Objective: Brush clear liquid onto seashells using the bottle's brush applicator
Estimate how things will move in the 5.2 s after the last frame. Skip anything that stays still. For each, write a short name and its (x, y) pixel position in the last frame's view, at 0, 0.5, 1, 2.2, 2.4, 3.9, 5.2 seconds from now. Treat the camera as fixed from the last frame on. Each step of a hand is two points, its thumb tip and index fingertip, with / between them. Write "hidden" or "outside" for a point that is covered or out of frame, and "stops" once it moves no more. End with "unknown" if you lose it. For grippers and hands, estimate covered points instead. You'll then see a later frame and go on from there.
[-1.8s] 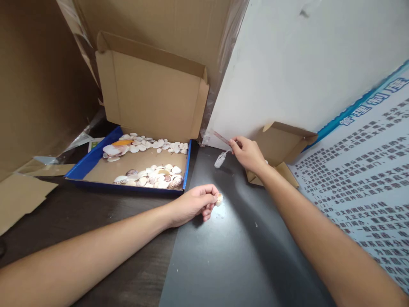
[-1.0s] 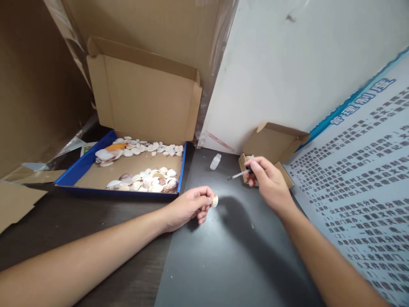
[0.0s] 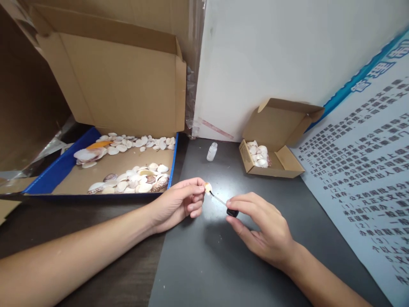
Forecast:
small cream and orange seashell: (208, 188) (208, 191) (209, 192) (209, 193) (209, 193) (212, 196) (207, 200)
black-capped brush applicator: (226, 207) (227, 210) (229, 213) (228, 216) (229, 217) (235, 205) (236, 202)
left hand: (208, 188)/(203, 193) (207, 190)/(202, 195) (208, 193)/(201, 196) (208, 194)/(202, 197) (208, 194)/(202, 198) (212, 195)/(207, 199) (209, 197)/(205, 203)
right hand: (230, 216)/(226, 210) (232, 219)/(227, 212) (233, 223)/(229, 216) (230, 225)/(228, 218) (232, 227)/(230, 220) (237, 208)/(232, 203) (239, 208)/(233, 201)

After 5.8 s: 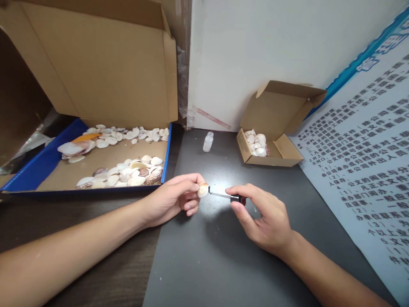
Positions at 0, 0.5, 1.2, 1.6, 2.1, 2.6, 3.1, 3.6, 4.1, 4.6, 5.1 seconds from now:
black-capped brush applicator: (230, 197) (231, 199) (233, 191) (231, 197) (231, 199) (231, 191) (231, 192) (236, 186) (236, 189) (239, 196) (243, 189)
left hand: (204, 187)/(201, 193) (204, 187)/(201, 192) (204, 190)/(199, 195) (204, 190)/(201, 194) (208, 190)/(203, 194) (208, 190)/(202, 194) (209, 190)/(202, 193) (209, 189)/(202, 193) (212, 191)/(205, 195) stops
right hand: (233, 200)/(226, 196) (234, 203)/(226, 198) (236, 196)/(230, 189) (234, 200)/(228, 195) (234, 204)/(226, 196) (234, 195)/(228, 190) (235, 196)/(227, 191) (238, 195)/(233, 191) (242, 194)/(236, 188) (243, 197)/(236, 193) (245, 195)/(241, 186)

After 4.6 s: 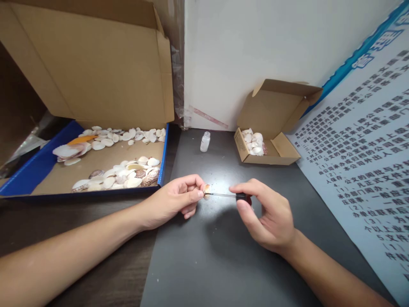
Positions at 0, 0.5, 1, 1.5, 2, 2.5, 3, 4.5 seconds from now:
black-capped brush applicator: (235, 196) (239, 188) (238, 189) (235, 185) (232, 189) (234, 191) (237, 191) (235, 197)
right hand: (239, 197)/(231, 193) (241, 195)/(237, 186) (241, 193)/(239, 181) (239, 192)/(240, 184) (236, 193)/(239, 188) (237, 193)/(238, 187) (238, 195)/(238, 188) (238, 199)/(236, 195)

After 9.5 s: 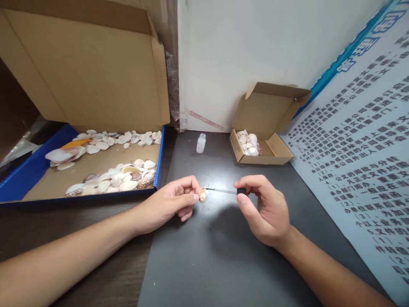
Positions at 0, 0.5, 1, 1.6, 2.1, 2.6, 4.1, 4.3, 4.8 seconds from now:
black-capped brush applicator: (235, 192) (231, 195) (231, 193) (233, 193) (227, 197) (231, 198) (229, 195) stops
right hand: (239, 194)/(235, 190) (237, 197)/(233, 194) (235, 197)/(232, 191) (238, 196)/(235, 193) (233, 201)/(234, 197) (234, 204)/(236, 195) (233, 196)/(235, 191) (230, 195)/(234, 188) (229, 199)/(233, 190)

